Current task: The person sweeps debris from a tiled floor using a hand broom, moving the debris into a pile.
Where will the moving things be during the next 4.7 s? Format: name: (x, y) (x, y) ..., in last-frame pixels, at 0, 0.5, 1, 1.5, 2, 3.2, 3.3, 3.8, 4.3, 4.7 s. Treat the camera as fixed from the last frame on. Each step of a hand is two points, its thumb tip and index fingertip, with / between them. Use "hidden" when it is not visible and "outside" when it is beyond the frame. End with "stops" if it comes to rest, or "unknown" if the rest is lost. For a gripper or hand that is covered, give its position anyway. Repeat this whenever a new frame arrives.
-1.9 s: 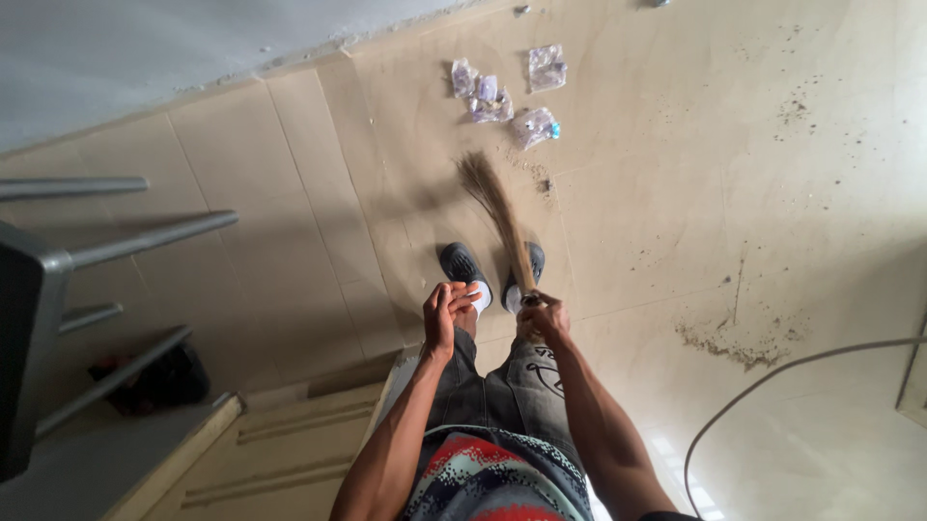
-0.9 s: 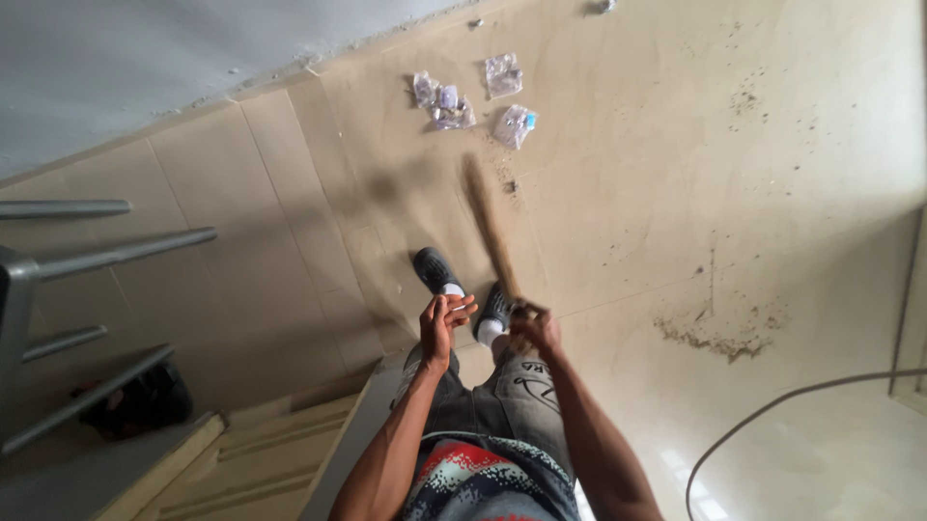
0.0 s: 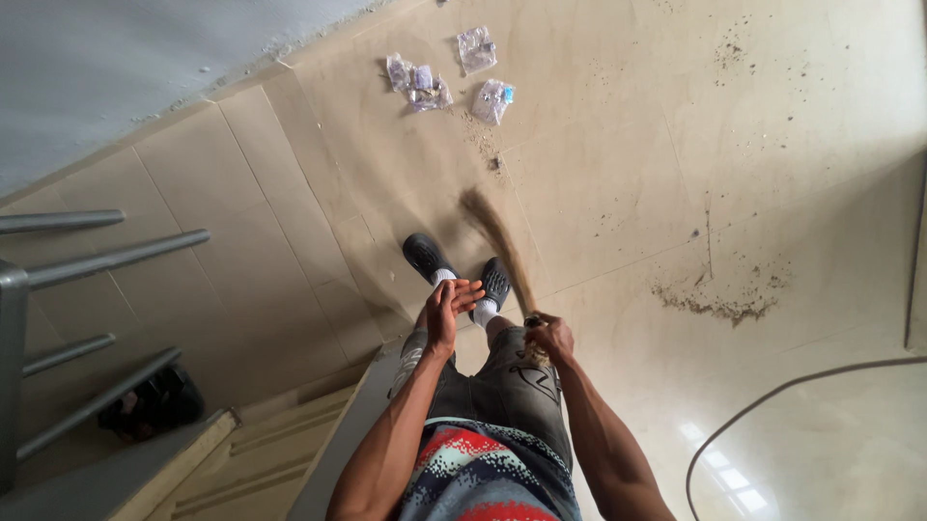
straw hand broom: (513, 266) (512, 276) (502, 266) (478, 259) (476, 233) (472, 220) (455, 224) (478, 203) (466, 207) (427, 204)
left hand: (447, 282)/(465, 283) (456, 284)/(473, 286) (455, 282)/(473, 284) (442, 277)/(460, 280) (420, 268)/(439, 271) (398, 260)/(419, 265) (398, 259)/(419, 264) (388, 253)/(410, 257) (386, 247)/(406, 253) (372, 242)/(393, 246)
right hand: (528, 336)/(534, 313) (534, 354)/(540, 327) (526, 343)/(531, 316) (505, 332)/(510, 307) (494, 321)/(501, 291) (481, 301)/(487, 278) (469, 303)/(475, 278) (485, 277)/(496, 254) (475, 276)/(485, 255) (448, 282)/(455, 255)

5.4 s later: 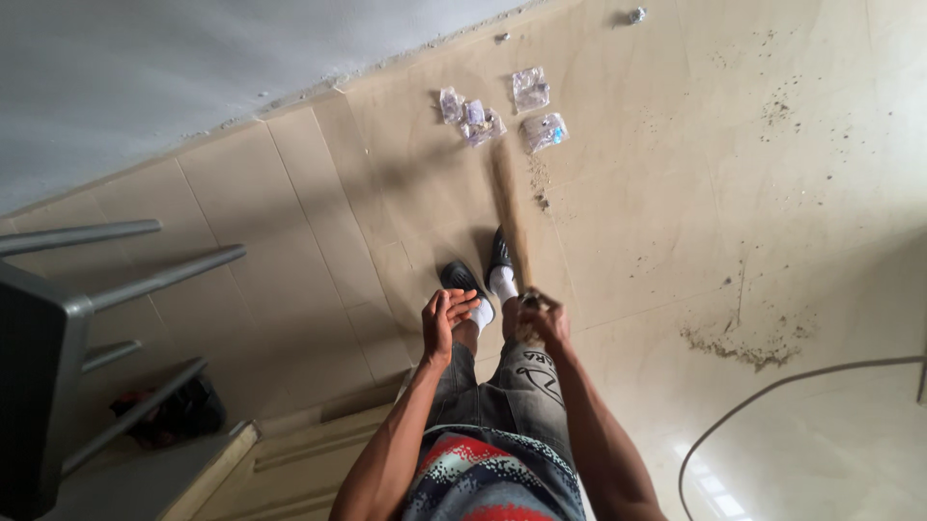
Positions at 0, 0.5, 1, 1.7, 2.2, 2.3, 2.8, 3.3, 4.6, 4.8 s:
straw hand broom: (514, 236) (507, 231) (497, 210) (509, 213) (517, 204) (516, 208) (481, 216) (459, 204) (458, 167) (419, 182)
left hand: (442, 292)/(461, 295) (448, 278)/(466, 281) (439, 272)/(458, 274) (441, 256)/(460, 259) (445, 243)/(464, 246) (445, 243)/(464, 245) (447, 236)/(467, 237) (435, 237)/(457, 239) (380, 209)/(402, 215) (381, 204)/(402, 211)
right hand: (524, 318)/(533, 290) (516, 318)/(523, 291) (512, 281)/(519, 258) (525, 286)/(533, 264) (534, 277)/(540, 254) (536, 281)/(541, 257) (503, 279)/(504, 259) (496, 285)/(496, 258) (469, 244)/(476, 219) (446, 251)/(448, 231)

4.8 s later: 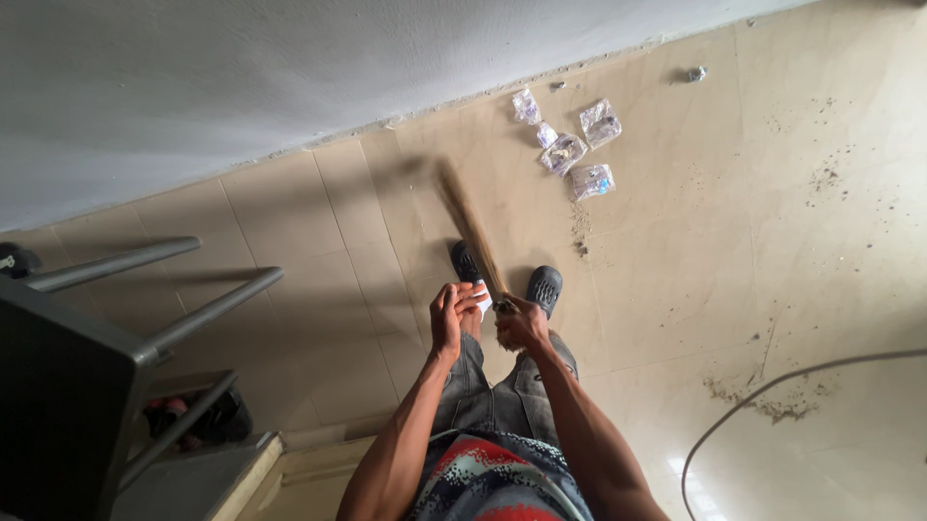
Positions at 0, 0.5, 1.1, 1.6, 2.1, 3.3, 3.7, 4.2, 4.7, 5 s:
straw hand broom: (477, 246) (507, 216) (475, 198) (416, 227) (469, 214) (528, 194) (537, 198) (586, 174) (575, 185) (580, 200)
flat square plastic sachet: (600, 123) (600, 123) (600, 123) (600, 123) (600, 123) (600, 123) (600, 123) (624, 125) (646, 125) (646, 125)
small narrow plastic wrapper: (526, 106) (526, 106) (526, 106) (526, 106) (526, 106) (526, 106) (593, 96) (606, 93) (628, 93) (628, 93)
small white and purple wrapper wad: (546, 135) (546, 135) (546, 135) (546, 135) (546, 135) (546, 135) (567, 124) (599, 123) (615, 125) (615, 125)
left hand: (451, 285)/(469, 290) (441, 278)/(460, 282) (423, 261)/(444, 264) (412, 254)/(434, 255) (425, 245)/(445, 249) (487, 245)/(503, 254) (502, 244)/(516, 253) (508, 245)/(522, 254) (525, 241)/(537, 250) (526, 246)/(537, 255)
right hand: (501, 319)/(502, 296) (516, 296)/(521, 273) (484, 268)/(491, 248) (441, 285)/(449, 274) (486, 297)/(491, 272) (527, 262)/(538, 248) (537, 283)/(544, 258) (575, 248)/(582, 230) (564, 258)/(572, 244) (567, 283)/(574, 263)

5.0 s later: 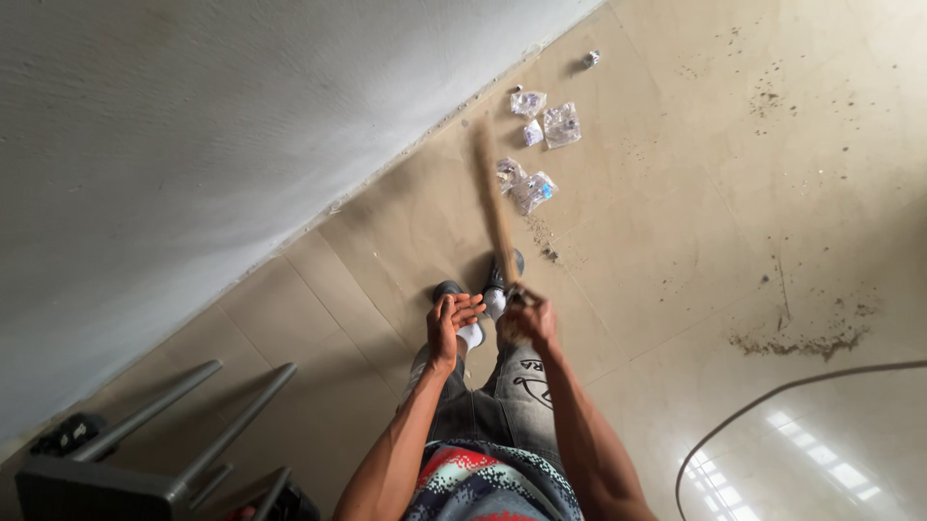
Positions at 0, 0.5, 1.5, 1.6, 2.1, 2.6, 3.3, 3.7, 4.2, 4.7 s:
straw hand broom: (498, 229) (503, 251) (483, 267) (477, 280) (495, 273) (528, 273) (530, 245) (507, 254) (510, 239) (528, 211)
plastic sachet with blue patch: (533, 191) (535, 197) (543, 207) (543, 207) (543, 207) (563, 198) (575, 195) stops
crumpled clear plastic sachet: (508, 177) (513, 179) (530, 181) (530, 181) (530, 181) (546, 172) (565, 155) stops
small white and purple wrapper wad: (532, 133) (532, 133) (532, 133) (532, 133) (532, 133) (532, 133) (532, 133) (532, 133) (557, 123) (562, 121)
left hand: (447, 296)/(465, 298) (443, 308)/(462, 310) (434, 307)/(453, 312) (438, 304)/(456, 310) (438, 307)/(455, 313) (452, 302)/(467, 308) (470, 289)/(483, 295) (480, 283)/(493, 291) (479, 275)/(491, 283) (469, 252)/(481, 265)
right hand: (511, 309)/(516, 286) (510, 324)/(519, 304) (492, 348)/(501, 324) (489, 359)/(497, 336) (491, 358)/(504, 333) (514, 337)/(528, 320) (522, 315)/(533, 297) (508, 324)/(516, 304) (506, 324)/(516, 299) (512, 285)/(523, 265)

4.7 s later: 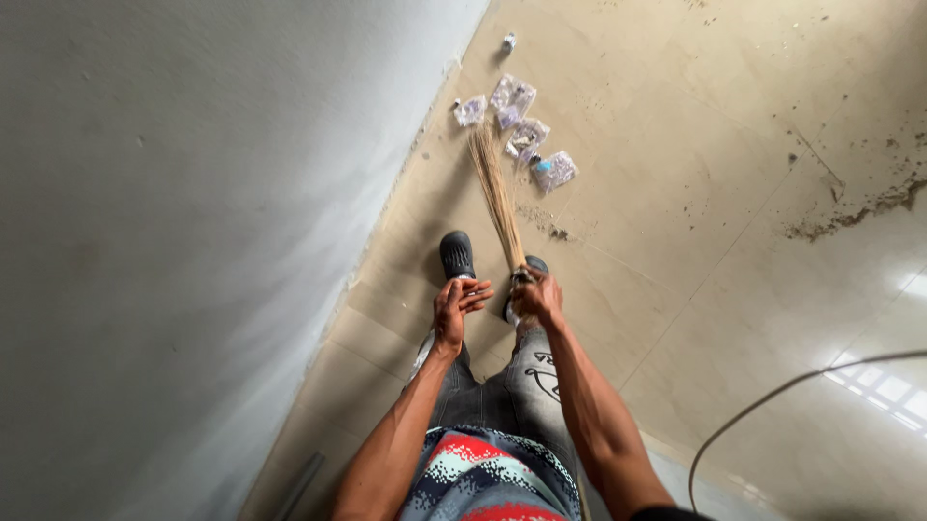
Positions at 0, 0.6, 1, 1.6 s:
straw hand broom: (501, 214) (482, 214) (452, 213) (442, 191)
small narrow plastic wrapper: (469, 111) (469, 111) (492, 64) (471, 55)
left hand: (454, 281)/(474, 285) (414, 263)/(437, 269) (406, 259)/(428, 266) (402, 251)/(425, 259)
right hand: (517, 288)/(521, 264) (492, 271)/(497, 256) (458, 285)/(468, 262) (452, 265)/(461, 244)

